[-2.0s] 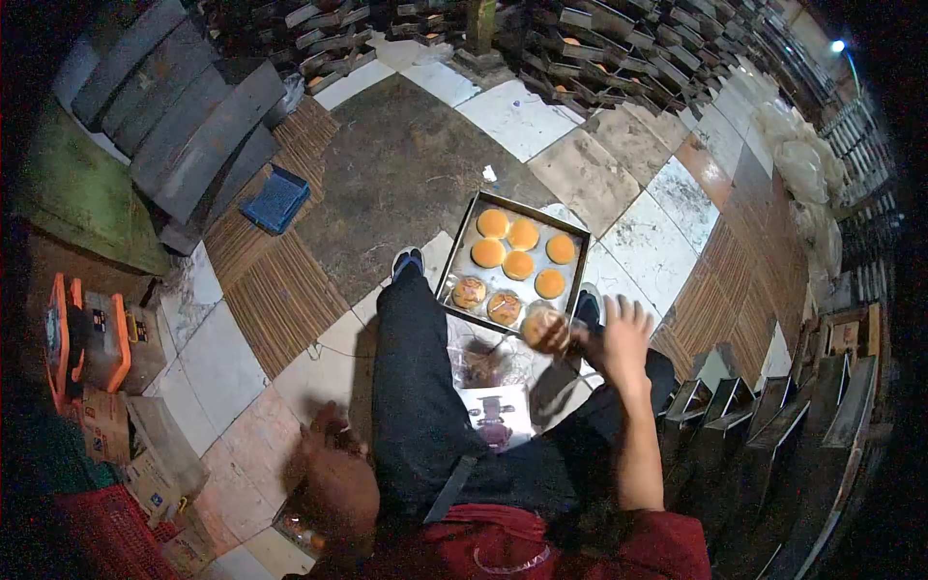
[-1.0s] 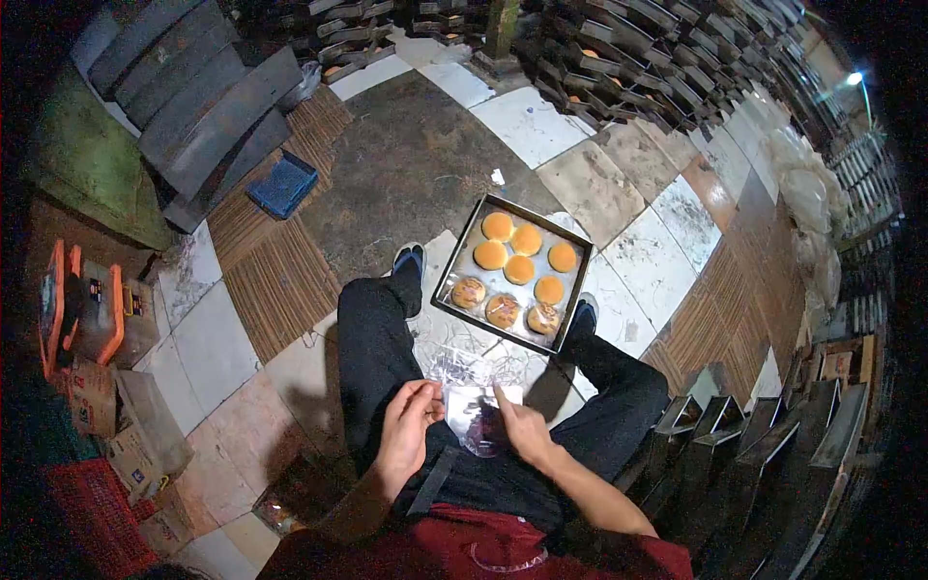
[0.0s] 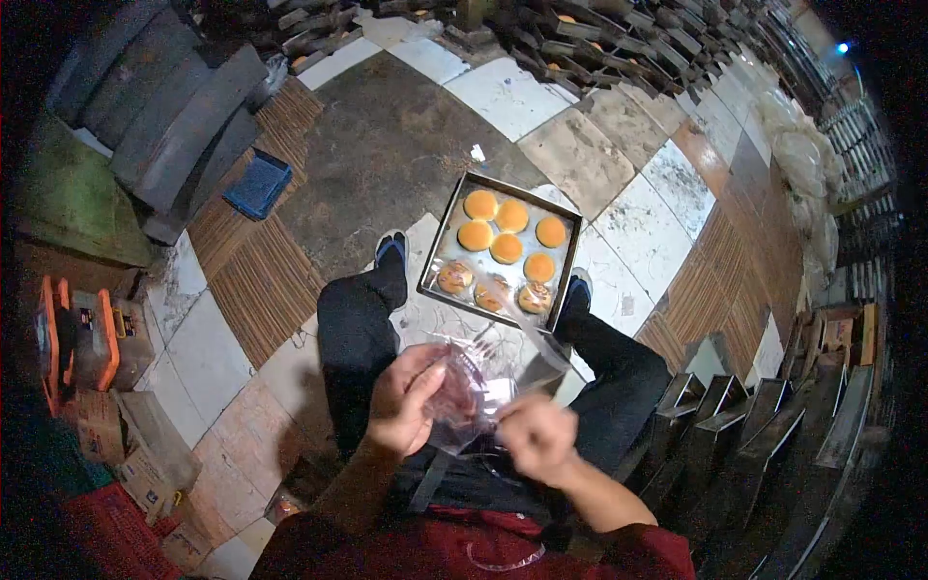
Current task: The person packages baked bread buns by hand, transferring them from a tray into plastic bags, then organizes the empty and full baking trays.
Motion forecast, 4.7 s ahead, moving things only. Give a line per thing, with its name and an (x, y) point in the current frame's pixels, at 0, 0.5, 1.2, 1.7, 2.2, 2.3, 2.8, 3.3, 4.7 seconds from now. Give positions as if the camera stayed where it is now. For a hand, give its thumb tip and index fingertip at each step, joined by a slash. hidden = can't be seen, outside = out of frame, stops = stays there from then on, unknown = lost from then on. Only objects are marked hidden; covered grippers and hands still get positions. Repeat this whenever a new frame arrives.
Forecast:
golden bread bun: (539, 267) (539, 267) (536, 268) (547, 195) (579, 333) (576, 363) (552, 416) (462, 404) (379, 346)
clear printed plastic bag: (471, 394) (484, 225) (417, 204) (484, 193) (472, 327) (463, 356) (523, 422) (460, 409) (385, 359)
left hand: (439, 368)/(447, 346) (470, 241)/(470, 231) (362, 184)/(389, 212) (441, 196)/(451, 209) (416, 279)/(423, 268) (408, 311)/(412, 289) (432, 438)/(294, 364) (405, 381)/(450, 347) (285, 325)/(360, 294)
right hand: (494, 441)/(509, 420) (571, 207)/(566, 210) (535, 256)/(556, 263) (579, 190)/(559, 178) (621, 337)/(606, 296) (615, 375)/(609, 309) (562, 466)/(579, 393) (438, 512)/(441, 453) (467, 483)/(475, 473)

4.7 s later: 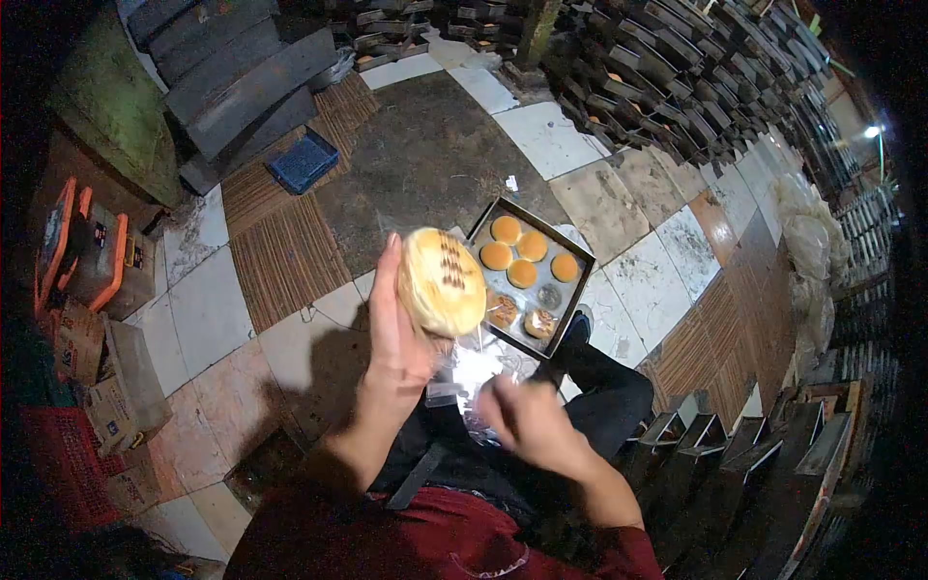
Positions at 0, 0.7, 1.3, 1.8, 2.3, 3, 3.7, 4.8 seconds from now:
golden bread bun: (442, 283) (451, 407) (454, 426) (425, 384) (558, 296) stops
clear printed plastic bag: (445, 294) (451, 397) (454, 426) (425, 383) (558, 296) stops
clear printed plastic bag: hidden hidden hidden hidden (498, 389) (482, 393) (477, 382) (509, 153)
left hand: (375, 237)/(437, 237) (397, 350)/(395, 332) (453, 400)/(448, 393) (393, 378)/(395, 391) (357, 386)/(356, 361) (428, 356)/(439, 355) (454, 359)/(459, 365) (468, 230)/(461, 243)
right hand: (490, 426)/(497, 420) (455, 403)/(464, 380) (501, 404)/(504, 402) (482, 380)/(484, 391) (597, 299)/(618, 281) (499, 395)/(501, 384) (483, 431)/(482, 432) (560, 203)/(563, 204)

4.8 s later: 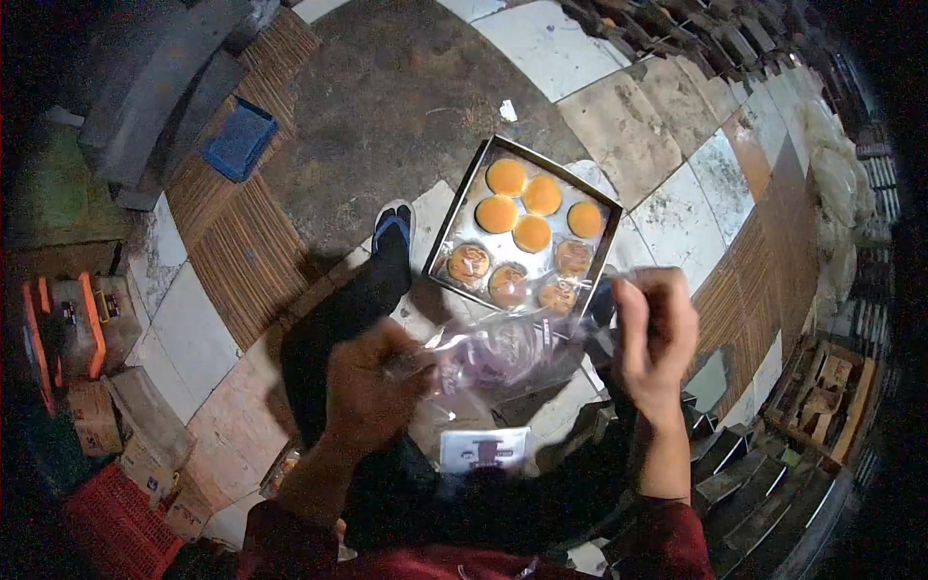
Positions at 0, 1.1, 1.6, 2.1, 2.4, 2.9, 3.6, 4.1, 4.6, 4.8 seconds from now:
golden bread bun: (532, 233) (580, 262) (540, 441) (500, 466) (467, 368) (415, 369) (488, 403) (437, 447) (431, 416) (434, 405)
clear printed plastic bag: (500, 355) (488, 280) (461, 384) (495, 444) (468, 376) (424, 368) (489, 403) (437, 438) (429, 399) (434, 403)
left hand: (434, 346)/(427, 358) (449, 269)/(434, 288) (432, 577)/(352, 473) outside/(480, 543) (389, 487)/(463, 464) outside outside (359, 553)/(355, 551) (362, 539)/(359, 538) (364, 511)/(366, 513)
right hand: (614, 286)/(619, 286) (624, 241)/(583, 226) (540, 567)/(601, 520) outside (460, 579)/outside outside (501, 503)/(508, 455) (430, 543)/(436, 541) (468, 550)/(472, 545) (474, 514)/(482, 507)

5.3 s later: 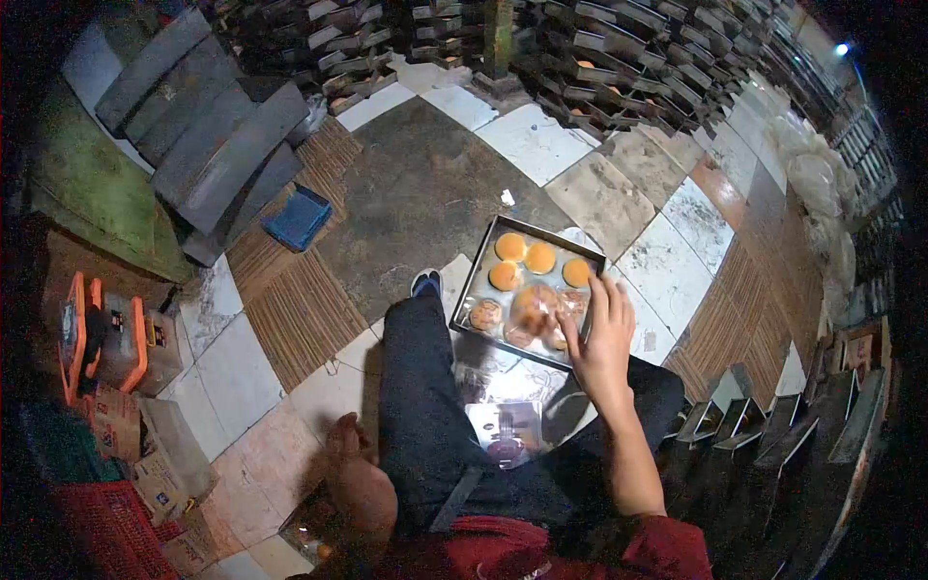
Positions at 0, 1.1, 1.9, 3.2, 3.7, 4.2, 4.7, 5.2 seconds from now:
golden bread bun: (505, 275) (505, 275) (505, 275) (505, 275) (507, 272) (494, 296) (538, 298) (487, 335)
clear printed plastic bag: (505, 429) (492, 455) (475, 320) (450, 239) (426, 249) (449, 238) (517, 271) (489, 318)
left hand: (358, 429)/(360, 424) (495, 464)/(483, 419) (429, 326)/(435, 331) (418, 222)/(411, 221) (394, 251)/(405, 266) (415, 247)/(428, 260) (483, 287)/(475, 259) (415, 320)/(491, 262)
right hand: (563, 327)/(585, 292) (497, 478)/(498, 474) (523, 290)/(523, 295) (489, 198)/(488, 203) (498, 235)/(503, 237) (494, 269)/(497, 266) (558, 269)/(570, 243) (483, 482)/(561, 355)

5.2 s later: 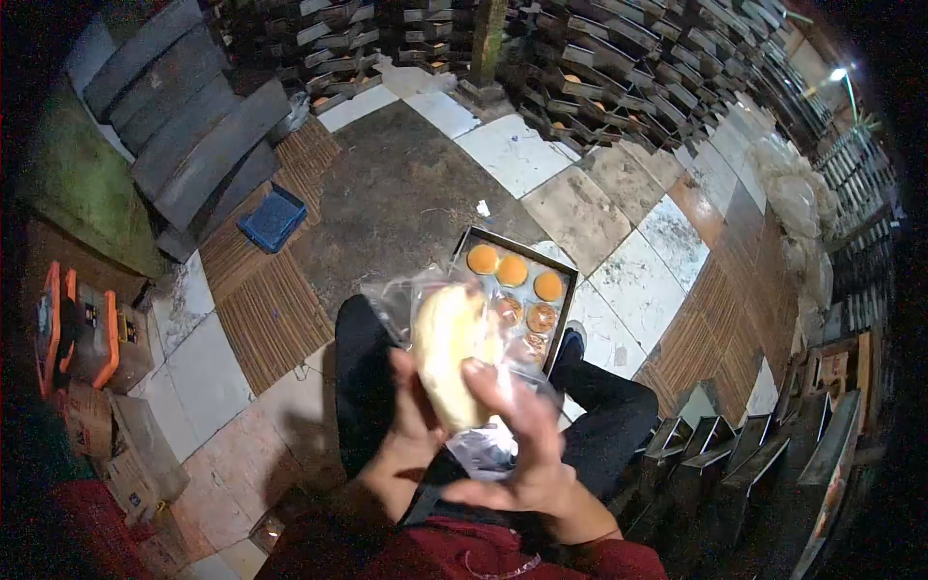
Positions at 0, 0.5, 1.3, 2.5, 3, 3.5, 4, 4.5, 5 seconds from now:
golden bread bun: (455, 355) (427, 335) (402, 295) (476, 475) (434, 417) (478, 284) stops
clear printed plastic bag: (457, 352) (436, 336) (410, 299) (479, 475) (444, 418) (478, 284) stops
clear printed plastic bag: hidden hidden hidden hidden hidden (465, 426) (469, 428) (468, 425) (484, 411)
left hand: (382, 350)/(461, 289) (354, 331)/(424, 317) (336, 316)/(392, 287) (436, 471)/(427, 465) (380, 415)/(385, 424) (329, 422)/(329, 411) (436, 404)/(439, 398) (445, 396)/(444, 388) (442, 392)/(444, 383)
right hand: (449, 508)/(527, 392) (434, 495)/(432, 478) (519, 571)/(521, 538) (477, 453)/(484, 455) (453, 432)/(472, 405) (495, 354)/(511, 322) (494, 425)/(490, 417) (495, 439)/(486, 423) (540, 383)/(539, 383)

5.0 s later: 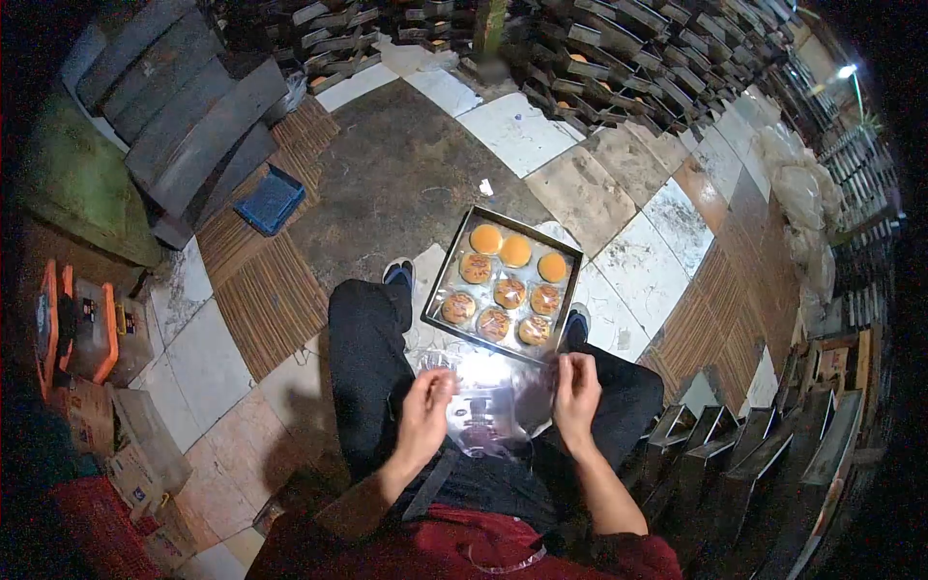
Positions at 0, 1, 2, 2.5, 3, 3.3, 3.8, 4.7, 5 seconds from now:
golden bread bun: (486, 239) (486, 239) (486, 231) (523, 311) (570, 352) (483, 365) (432, 334) (511, 391) (409, 416)
clear printed plastic bag: (493, 402) (475, 270) (448, 245) (480, 300) (579, 370) (493, 385) (430, 364) (499, 404) (399, 408)
left hand: (448, 381)/(450, 371) (445, 276)/(437, 283) (418, 237)/(414, 243) (471, 287)/(461, 251) (546, 413)/(529, 333) (422, 340)/(485, 300) (360, 291)/(432, 278) (525, 539)/(563, 516) (364, 390)/(358, 382)
right hand: (549, 371)/(548, 371) (530, 242)/(543, 251) (505, 220)/(499, 225) (530, 291)/(531, 284) (532, 467)/(558, 360) (449, 470)/(476, 402) (481, 510)/(485, 508) (538, 369)/(530, 324) (450, 377)/(447, 382)

